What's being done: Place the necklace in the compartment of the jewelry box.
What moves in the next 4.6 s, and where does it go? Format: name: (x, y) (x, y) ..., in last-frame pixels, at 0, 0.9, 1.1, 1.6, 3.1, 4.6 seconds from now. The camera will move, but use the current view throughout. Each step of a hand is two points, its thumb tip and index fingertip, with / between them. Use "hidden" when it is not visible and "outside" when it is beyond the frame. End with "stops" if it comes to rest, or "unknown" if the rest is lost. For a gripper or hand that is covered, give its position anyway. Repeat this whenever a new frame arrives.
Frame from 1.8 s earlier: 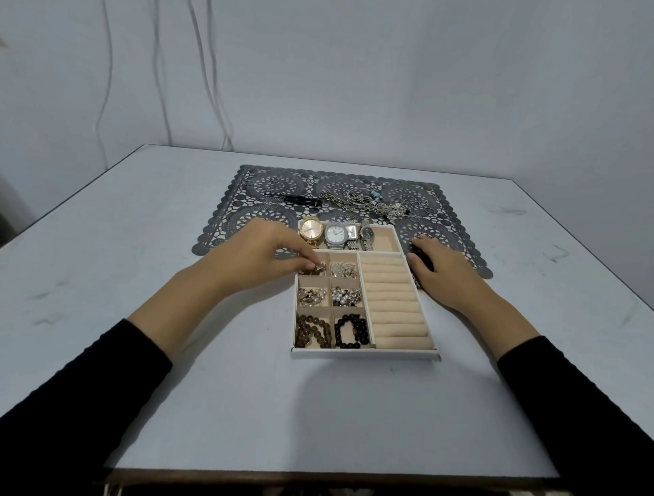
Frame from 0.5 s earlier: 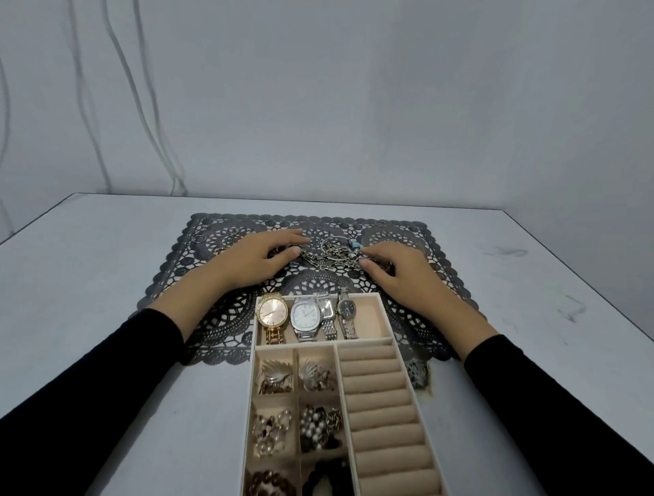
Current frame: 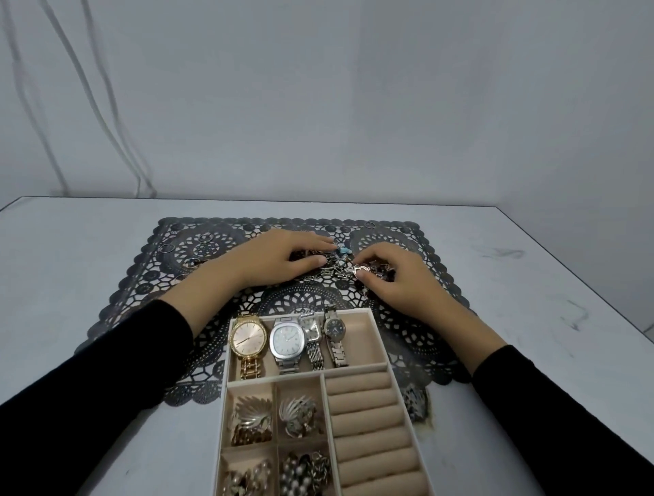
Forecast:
small silver dangling earring: (360, 269) (364, 263) (371, 260) (376, 258) (371, 247) (283, 429)
earring with black bead: hidden hidden hidden (357, 270) (279, 237) (224, 368)
left hand: (326, 261)/(340, 246) (354, 266)/(362, 253) (358, 266)/(365, 258) (358, 260)/(360, 258) (266, 230)/(266, 226) (200, 365)/(206, 355)
right hand: (359, 273)/(354, 264) (367, 255)/(364, 253) (376, 252)/(373, 249) (381, 250)/(377, 248) (375, 245)/(374, 233) (289, 391)/(279, 386)

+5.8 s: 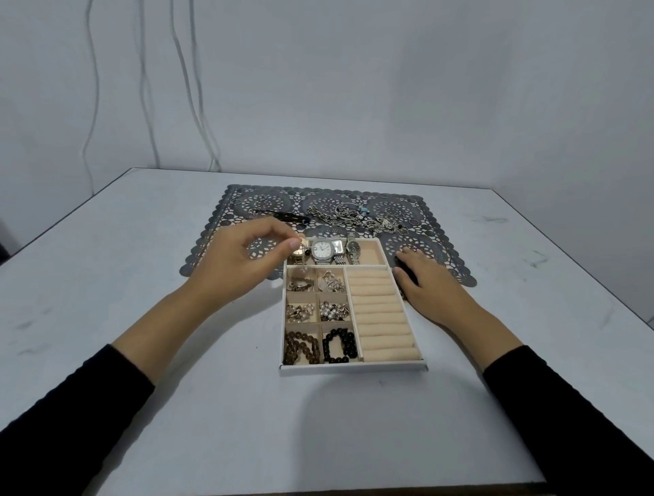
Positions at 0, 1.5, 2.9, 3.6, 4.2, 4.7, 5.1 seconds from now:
earring with black bead: (306, 252) (303, 287) hidden hidden hidden hidden hidden
silver hoop earring: hidden hidden (377, 212) (407, 194) (407, 182) (404, 186) (403, 189)
left hand: (296, 242)/(300, 240) (304, 222)/(313, 220) (348, 213)/(356, 210) (371, 221)/(378, 218) (377, 217)/(383, 217) (373, 212)/(376, 213) (374, 213)/(378, 213)
right hand: (395, 269)/(396, 256) (406, 243)/(404, 233) (379, 209)/(379, 210) (410, 188)/(409, 190) (412, 177)/(410, 178) (407, 182)/(407, 180) (406, 185)/(405, 185)

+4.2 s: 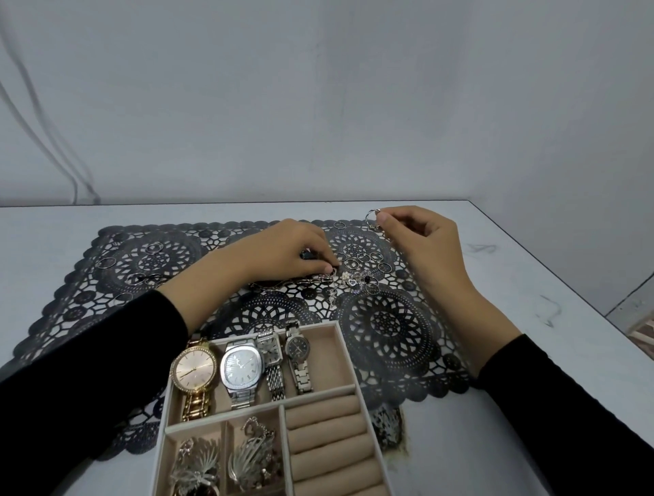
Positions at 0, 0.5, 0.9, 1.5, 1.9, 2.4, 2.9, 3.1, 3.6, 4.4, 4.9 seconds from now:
silver hoop earring: (373, 219) (370, 226) (368, 229) (365, 233) (365, 230) (351, 226) (293, 321) (277, 374) outside outside outside
thin silver earring: hidden hidden hidden (326, 261) (325, 237) (286, 239) (213, 336) (187, 392) (166, 432) (174, 445) (175, 450)
left hand: (334, 268)/(341, 265) (326, 258)/(332, 258) (329, 260)/(335, 259) (328, 261)/(329, 258) (326, 229)/(326, 232) (280, 234)/(282, 234) (180, 363)/(186, 355) (146, 439)/(155, 438) outside/(131, 484) outside outside
right hand: (380, 213)/(377, 212) (374, 220)/(373, 217) (372, 225)/(370, 223) (369, 229)/(369, 227) (369, 225)/(367, 223) (359, 225)/(358, 213) (305, 324)/(301, 305) (292, 381)/(287, 365) outside outside (352, 388)/(331, 365)

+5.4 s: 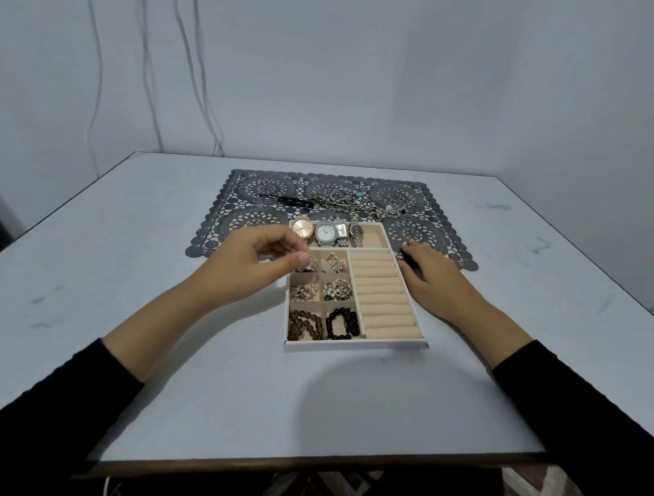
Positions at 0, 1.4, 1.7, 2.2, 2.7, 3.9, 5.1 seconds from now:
flower hoop earring with black bead: hidden hidden hidden hidden (387, 210) (394, 202) (406, 185)
left hand: (307, 258)/(309, 256) (300, 242)/(304, 242) (291, 201)/(299, 197) (302, 200)/(312, 190) (326, 194)/(335, 186) (370, 202)/(379, 197) (384, 209)/(386, 207)
right hand: (401, 263)/(406, 261) (401, 255)/(401, 250) (416, 224)/(415, 213) (385, 213)/(383, 201) (400, 206)/(389, 199) (396, 201)/(397, 197) (414, 183)/(411, 180)

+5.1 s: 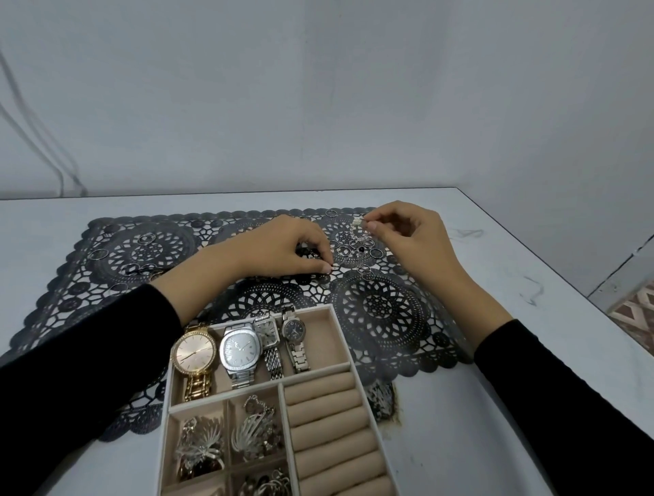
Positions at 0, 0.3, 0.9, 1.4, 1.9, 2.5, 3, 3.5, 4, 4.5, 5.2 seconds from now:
flower hoop earring with black bead: (359, 231) (365, 227) (371, 221) (366, 196) (316, 209) (243, 399) (233, 450) (240, 437) (249, 429) (241, 457) (250, 454)
thin chain with pendant: (329, 270) (324, 262) (315, 234) (301, 207) (213, 218) (21, 430) (5, 492) (71, 467) (63, 474) (56, 484) (79, 487)
left hand: (333, 268)/(335, 264) (323, 249)/(326, 250) (313, 208)/(315, 207) (293, 171)/(296, 169) (193, 167)/(197, 159) outside outside (26, 412)/(15, 413) (19, 423)/(16, 404) (15, 442)/(23, 408) (47, 424)/(33, 432)
right hand: (370, 225)/(366, 222) (376, 221)/(373, 218) (383, 215)/(379, 212) (380, 190)/(378, 181) (337, 201)/(333, 187) (281, 381)/(275, 351) (253, 437)/(242, 414) (254, 415)/(245, 407) (255, 403)/(241, 411) (237, 453)/(218, 432) (318, 367)/(300, 353)

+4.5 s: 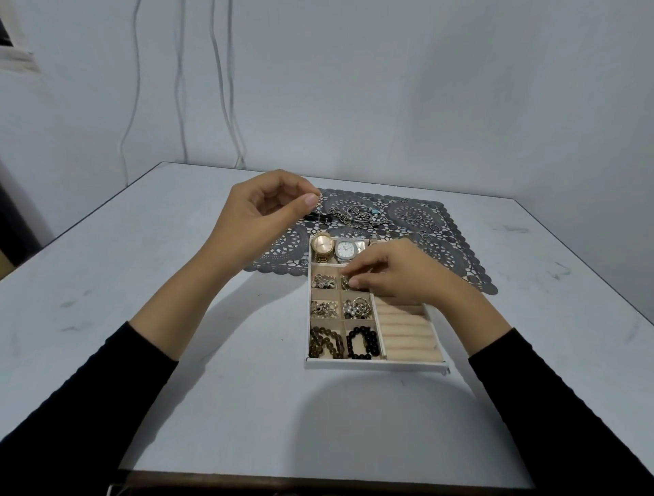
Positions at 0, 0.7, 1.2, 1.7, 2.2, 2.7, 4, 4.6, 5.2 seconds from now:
thin chain with pendant: (319, 222) (325, 225) (345, 236) (352, 246) (341, 266) (325, 285) (329, 304) stops
left hand: (318, 200)/(317, 194) (321, 201)/(324, 197) (346, 212)/(347, 205) (354, 225)/(355, 218) (346, 237)/(345, 232) (323, 260)/(328, 254) (332, 295)/(336, 290) (324, 276)/(327, 271) (311, 214)/(318, 205)
right hand: (349, 280)/(339, 271) (394, 250)/(385, 243) (426, 276)/(425, 260) (427, 276)/(424, 265) (428, 274)/(425, 264) (427, 274)/(425, 262) (427, 275)/(423, 267) (426, 275)/(422, 265) (433, 236)/(433, 224)

